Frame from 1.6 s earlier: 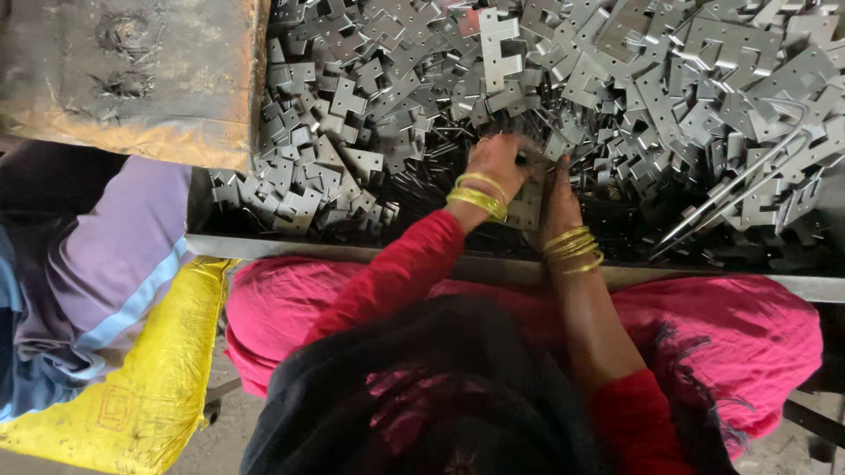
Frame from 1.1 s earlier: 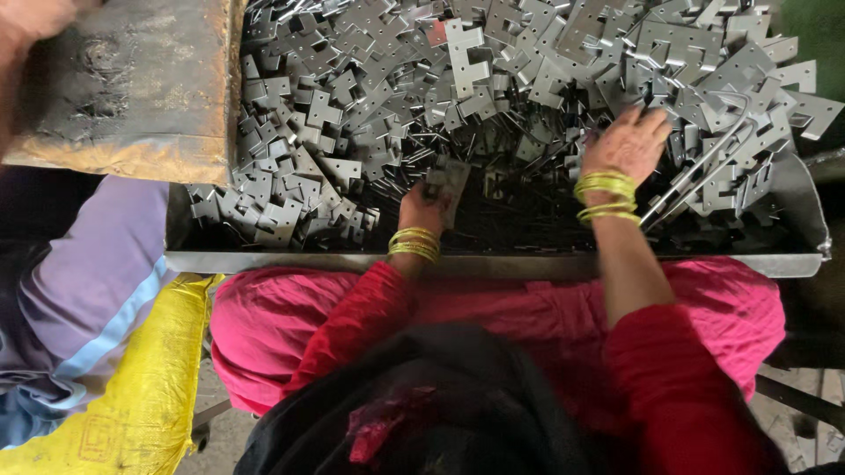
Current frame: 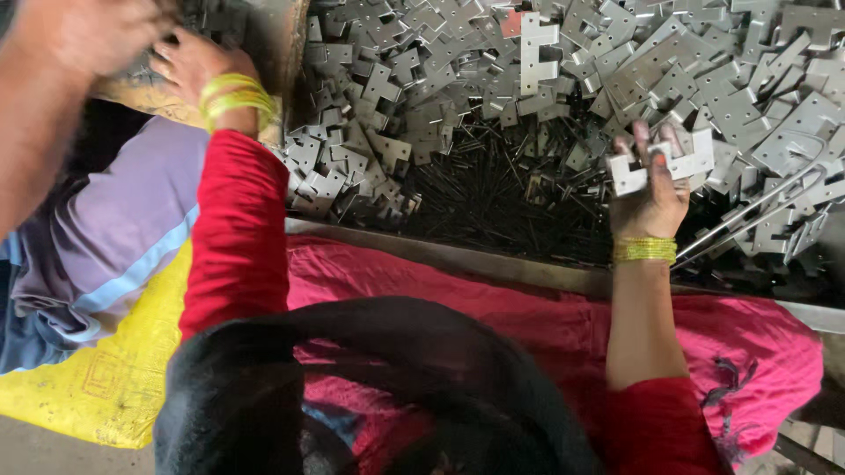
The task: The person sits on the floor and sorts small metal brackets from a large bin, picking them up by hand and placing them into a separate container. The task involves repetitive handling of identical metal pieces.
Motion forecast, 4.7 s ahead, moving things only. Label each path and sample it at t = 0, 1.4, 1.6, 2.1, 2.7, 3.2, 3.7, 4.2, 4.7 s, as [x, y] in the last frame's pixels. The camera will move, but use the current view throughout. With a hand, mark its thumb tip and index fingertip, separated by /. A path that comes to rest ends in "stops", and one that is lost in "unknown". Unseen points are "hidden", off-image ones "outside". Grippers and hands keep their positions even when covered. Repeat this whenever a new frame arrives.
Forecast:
steel hinge bracket: [660, 162] [537, 175] [528, 201] [509, 193] [332, 78] outside [274, 12] stops
steel hinge bracket: hidden hidden hidden hidden [573, 180] [546, 190] [521, 181] [597, 165] [557, 184]
left hand: [235, 47]/[180, 31] [469, 154]/[466, 143] [504, 190]/[500, 178] [494, 198]/[486, 183] [332, 106]/[324, 92] [254, 26]/outside [448, 141]/[446, 111] [519, 97]/[509, 73] [466, 163]/[465, 156]
right hand: [638, 161]/[656, 141] [519, 181]/[517, 168] [552, 180]/[531, 178] [600, 199]/[633, 181] [587, 192]/[609, 176] [547, 204]/[559, 182] [530, 186]/[527, 178] [584, 175]/[595, 158] [556, 193]/[564, 188]

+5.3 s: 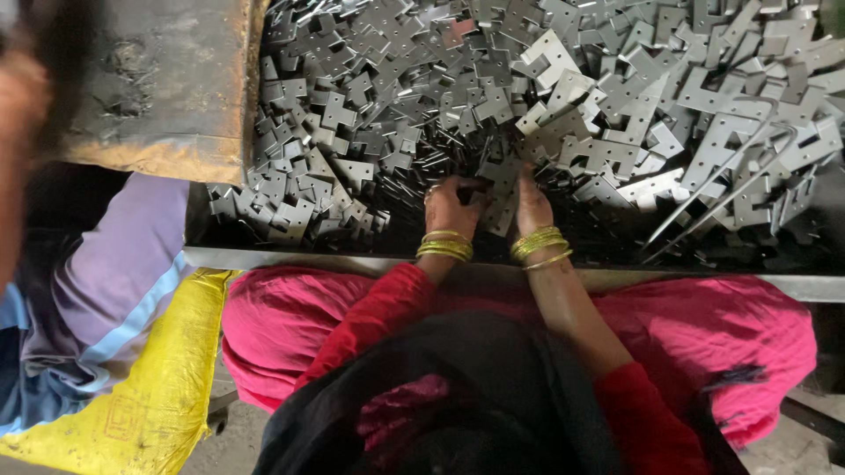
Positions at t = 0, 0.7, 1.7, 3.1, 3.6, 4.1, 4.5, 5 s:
steel hinge bracket: [499, 193] [434, 161] [161, 67] hidden hidden hidden hidden hidden
steel hinge bracket: hidden [602, 200] [468, 143] [512, 219] [481, 216] [363, 135] [163, 89] [119, 103]
left hand: [486, 198]/[472, 181] [424, 172]/[410, 154] [131, 66]/[75, 56] [447, 183]/[443, 172] [475, 202]/[463, 185] [370, 145]/[357, 136] [234, 109]/[181, 94] [419, 184]/[407, 178]
right hand: [515, 177]/[505, 183] [622, 202]/[641, 186] [483, 153]/[510, 137] [517, 191]/[531, 198] [507, 178]/[500, 184] [573, 168]/[586, 145] [504, 187]/[498, 169] [482, 159]/[477, 155]

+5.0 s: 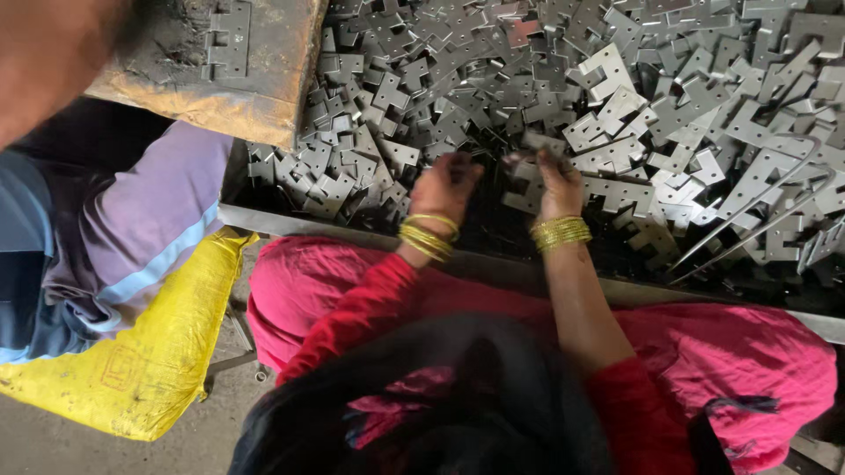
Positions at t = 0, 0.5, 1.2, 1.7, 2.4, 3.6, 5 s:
steel hinge bracket: [528, 182] [524, 158] [553, 187] [455, 117] [183, 6] hidden hidden
steel hinge bracket: hidden hidden hidden hidden [560, 189] [558, 185] [522, 199]
left hand: [473, 166]/[460, 159] [454, 126]/[453, 125] [529, 201]/[520, 183] [449, 135]/[441, 119] [324, 65]/[292, 41] [444, 133]/[437, 125] [515, 207]/[512, 192]
right hand: [539, 151]/[531, 147] [505, 169]/[525, 171] [575, 176]/[549, 181] [633, 198]/[640, 186] [573, 180]/[580, 167] [554, 197]/[560, 200] [672, 202]/[677, 212]

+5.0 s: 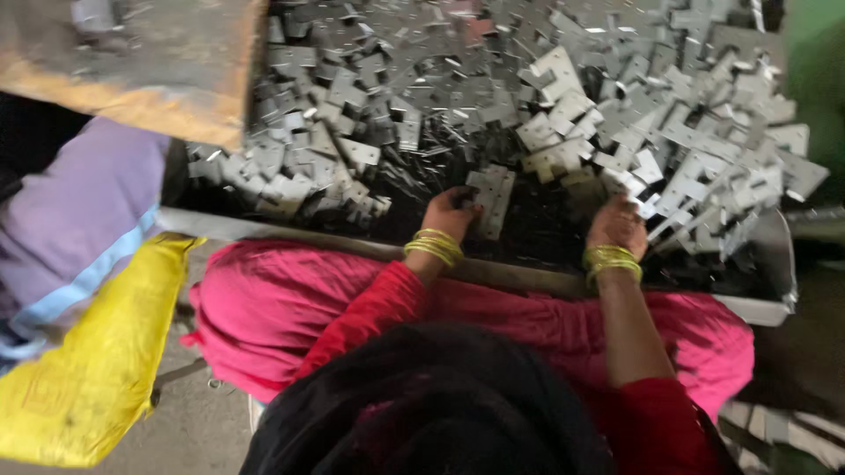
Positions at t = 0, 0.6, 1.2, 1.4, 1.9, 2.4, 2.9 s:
steel hinge bracket: [490, 201] [361, 150] [184, 8] [208, 9] [207, 0] outside hidden
steel hinge bracket: hidden [552, 160] [489, 156] [497, 160] [556, 208] [560, 218] [525, 205]
small notched steel hinge leaf: hidden hidden hidden hidden hidden [488, 207] [524, 188]
left hand: [483, 208]/[480, 193] [355, 164]/[350, 145] [195, 22]/[181, 5] [237, 51]/[186, 11] [433, 129]/[425, 122] [465, 177]/[461, 181] [502, 186]/[488, 163]
right hand: [624, 205]/[628, 214] [576, 147]/[564, 143] [480, 180]/[494, 179] [486, 178]/[502, 177] [580, 186]/[575, 185] [572, 199]/[570, 188] [557, 184]/[532, 197]

